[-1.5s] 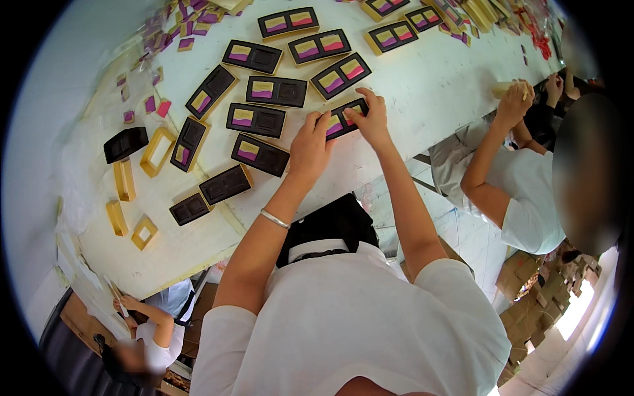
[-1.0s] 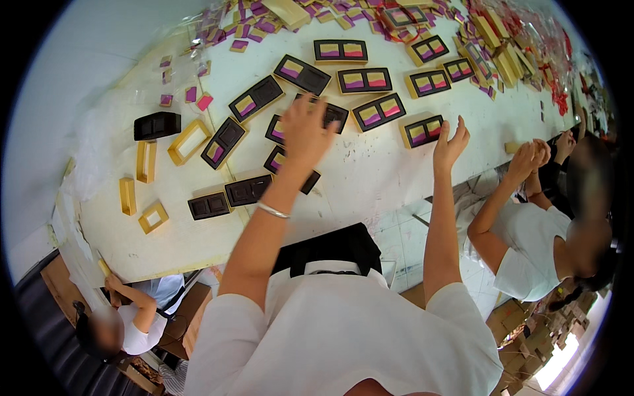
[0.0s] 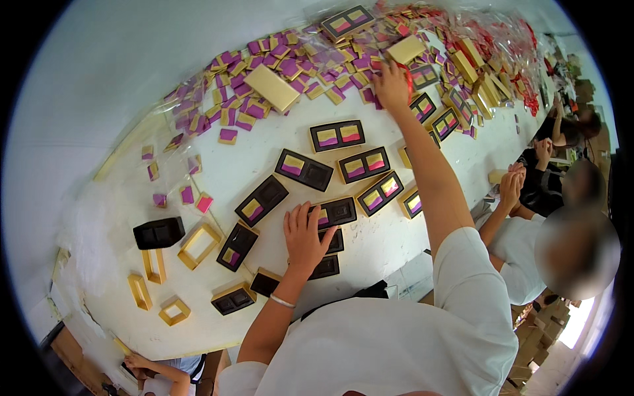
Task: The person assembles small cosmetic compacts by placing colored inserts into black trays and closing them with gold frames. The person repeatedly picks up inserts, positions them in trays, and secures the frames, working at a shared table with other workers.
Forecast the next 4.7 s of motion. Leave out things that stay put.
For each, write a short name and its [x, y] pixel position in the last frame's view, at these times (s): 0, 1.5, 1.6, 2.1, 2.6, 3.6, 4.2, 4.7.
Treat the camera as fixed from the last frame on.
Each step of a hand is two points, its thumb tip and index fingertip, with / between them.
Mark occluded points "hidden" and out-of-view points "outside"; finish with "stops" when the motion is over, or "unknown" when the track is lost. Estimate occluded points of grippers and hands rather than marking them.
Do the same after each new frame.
black tray in gold frame: [333, 213] [329, 214] [329, 209] [328, 208] [329, 208] [350, 200] [357, 199] [357, 197]
pink and gold insert: hidden [346, 209] [342, 211] [332, 207] [339, 205] [361, 195] [367, 195] hidden
pink and gold insert: hidden hidden hidden hidden hidden hidden [398, 50] [338, 199]
left hand: [333, 227]/[317, 209] [319, 219]/[310, 206] [315, 220]/[308, 204] [314, 217]/[307, 202] [315, 209]/[309, 198] [340, 209]/[328, 195] [344, 212]/[333, 196] [329, 197]/[323, 180]
right hand: [374, 75]/[380, 66] [347, 221]/[346, 203] [347, 218]/[344, 203] [339, 209]/[341, 197] [343, 207]/[338, 200] [383, 64]/[385, 54] [393, 48]/[397, 45] [349, 208]/[344, 194]

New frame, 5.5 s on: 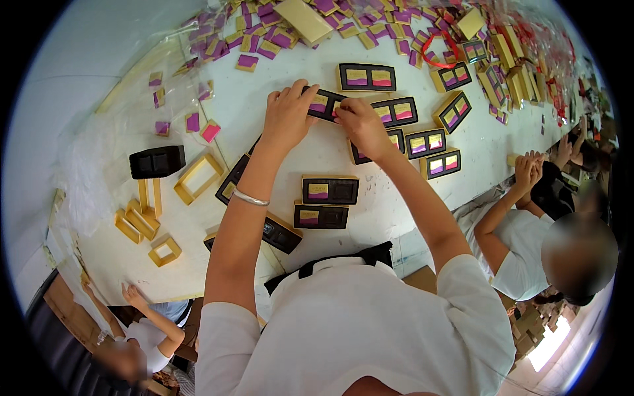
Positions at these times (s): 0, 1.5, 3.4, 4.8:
black tray in gold frame: [325, 105] [378, 110] stops
black tray in gold frame: [330, 190] [327, 188] [354, 180] [351, 169]
black tray in gold frame: [321, 216] [325, 215] [354, 208] [350, 204]
pink and gold insert: [338, 109] [391, 109] stops
left hand: [310, 121]/[317, 87] [332, 223]/[318, 186] [356, 205]/[351, 175] [357, 187]/[357, 170]
right hand: [340, 120]/[338, 114] [337, 194]/[331, 175] unknown

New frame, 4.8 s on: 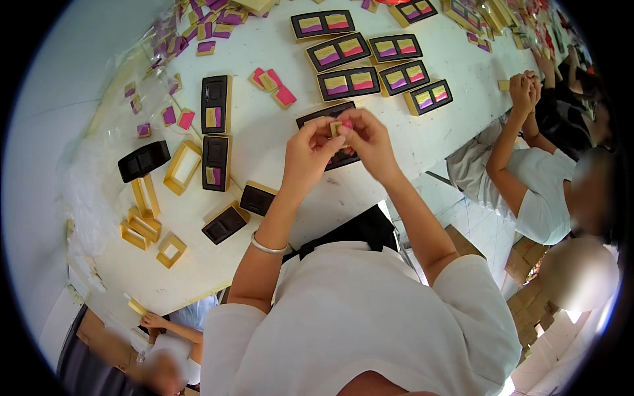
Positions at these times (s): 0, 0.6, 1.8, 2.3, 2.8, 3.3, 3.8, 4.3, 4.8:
black tray in gold frame: [326, 117] [325, 120] [375, 79] stops
black tray in gold frame: [337, 154] [337, 154] [337, 154] [337, 154] [332, 152] [337, 147] [392, 104] stops
black tray in gold frame: [215, 104] [215, 104] [215, 104] [215, 104] [215, 104] [215, 104] [207, 104] [267, 117] [283, 119]
pink and gold insert: [341, 129] [338, 117] [385, 73] stops
pink and gold insert: [284, 96] [284, 96] [329, 158] [342, 183] [344, 153] [349, 144] [403, 99] stops
pink and gold insert: [271, 79] [271, 79] [271, 79] [271, 79] [271, 79] [271, 79] [271, 79] [269, 109] [281, 113]
pink and gold insert: [260, 78] [260, 78] [260, 78] [260, 78] [260, 78] [260, 78] [260, 78] [281, 83] [302, 89]
left hand: [338, 135]/[335, 119] [320, 143]/[309, 116] [305, 139]/[337, 143] [340, 177]/[345, 185] [324, 165]/[311, 128] [333, 159]/[318, 121] [264, 105]/[220, 91] [282, 131]/[263, 103] [286, 143]/[260, 110]
right hand: [338, 133]/[338, 117] [336, 132]/[337, 122] [338, 176]/[339, 156] [350, 198]/[347, 183] [346, 164]/[342, 154] [351, 150]/[349, 148] [319, 83]/[312, 71] [280, 119]/[281, 101] [300, 110]/[291, 100]

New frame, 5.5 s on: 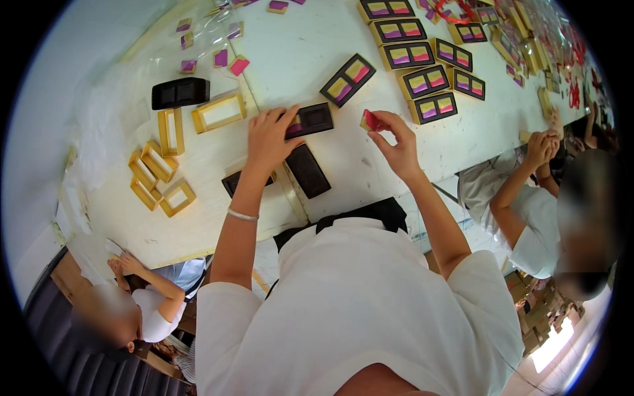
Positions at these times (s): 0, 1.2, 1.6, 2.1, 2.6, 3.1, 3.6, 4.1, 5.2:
black tray in gold frame: [408, 55] [408, 55] [408, 55] [445, 46] [452, 43] [452, 43] hidden hidden hidden
black tray in gold frame: [424, 81] [424, 81] [424, 81] [452, 72] [456, 71] [456, 71] hidden hidden hidden
black tray in gold frame: [348, 79] [348, 79] [348, 79] [348, 79] [376, 51] [416, 55] stops
black tray in gold frame: [305, 121] [352, 116] [352, 121] [418, 91] [445, 102] stops
black tray in gold frame: [307, 170] [307, 170] [307, 170] [307, 170] [307, 170] [318, 149] [330, 144] stops
black tray in gold frame: [244, 181] [244, 181] [244, 181] [244, 181] [245, 180] [260, 157] stops
gold frame: [219, 113] [219, 113] [219, 113] [219, 113] [219, 113] [219, 113] [219, 113] [223, 110] [253, 108]
black plastic tray: hidden hidden hidden hidden hidden [175, 96] [181, 88] [210, 78] [252, 107]
left hand: [298, 140]/[296, 108] [345, 115]/[333, 101] [336, 126]/[326, 103] [410, 98]/[398, 74] [308, 191]/[286, 165] [264, 158]/[233, 137] [197, 145]/[174, 126] [224, 126]/[217, 104] [255, 125]/[239, 96]
right hand: [371, 133]/[375, 110] [362, 113]/[367, 107] [360, 118]/[374, 101] [411, 64]/[423, 43] [355, 54]/[357, 29] [311, 134]/[300, 108] [212, 88]/[209, 89] [238, 63]/[245, 73] [267, 85]/[286, 69]

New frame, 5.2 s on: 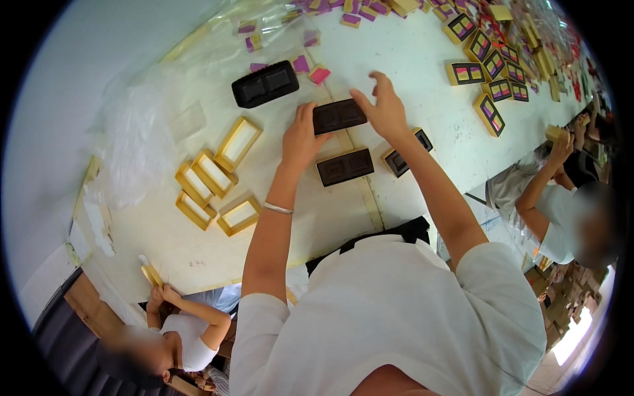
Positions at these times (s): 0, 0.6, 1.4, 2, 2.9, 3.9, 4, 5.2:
gold frame: [338, 118] [345, 117] [383, 85] [416, 96] [374, 133] stops
gold frame: [239, 143] [239, 143] [239, 143] [239, 143] [239, 143] [313, 137] [313, 137] [320, 144]
black plastic tray: [339, 116] [346, 115] [386, 81] [418, 94] [370, 138] stops
black plastic tray: [266, 84] [266, 84] [266, 84] [266, 84] [302, 67] [327, 128] [328, 127] [319, 142]
gold box with filled tray: [402, 5] [402, 5] outside [438, 30] stops
left hand: [329, 135]/[314, 105] [340, 132]/[322, 107] [370, 110]/[352, 85] [345, 98]/[323, 68] [252, 161]/[232, 140] [307, 159]/[298, 130] [306, 158]/[297, 129] [314, 159]/[307, 131]
right hand: [349, 96]/[365, 81] [359, 112]/[354, 87] [420, 13]/[409, 13] [421, 70]/[432, 54] [322, 74]/[318, 79] [324, 119]/[343, 105] [327, 118]/[344, 103] [339, 128]/[342, 118]

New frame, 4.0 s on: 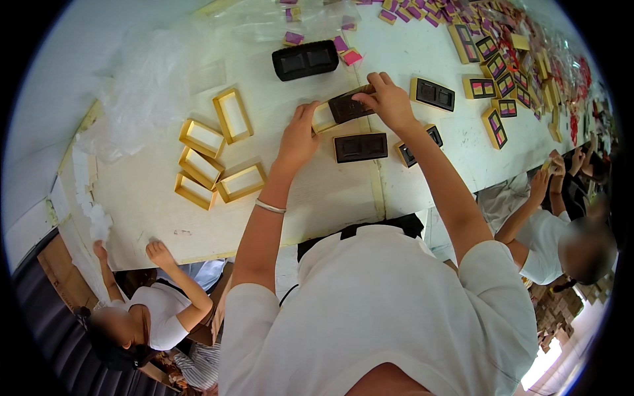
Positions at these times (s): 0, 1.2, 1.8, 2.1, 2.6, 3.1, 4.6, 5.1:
gold frame: [334, 113] [341, 120] [354, 106] [411, 84] [448, 70] stops
gold frame: [233, 116] [233, 116] [233, 116] [227, 117] [314, 119] [338, 110] [419, 92] [419, 92]
gold frame: [243, 183] [243, 183] [243, 183] [243, 183] [243, 183] [243, 183] [265, 172] [318, 129]
black plastic tray: [353, 104] [341, 118] [353, 104] [412, 84] [450, 70] stops
black plastic tray: [305, 59] [305, 59] [305, 59] [305, 59] [304, 40] [339, 108] [421, 92] [421, 92]
black plastic tray: hidden hidden hidden hidden [306, 62] [306, 62] [310, 57] [323, 77]
left hand: [319, 135]/[316, 104] [328, 137]/[327, 107] [353, 125]/[347, 96] [255, 132]/[221, 124] [305, 142]/[298, 109] [321, 130]/[322, 98] [267, 189]/[257, 160] [305, 148]/[292, 118]
right hand: [351, 98]/[368, 88] [359, 110]/[363, 102] [358, 110]/[358, 89] [380, 76]/[383, 50] [333, 61]/[336, 54] [345, 99]/[355, 91] [332, 73]/[327, 65] [334, 85]/[342, 85]

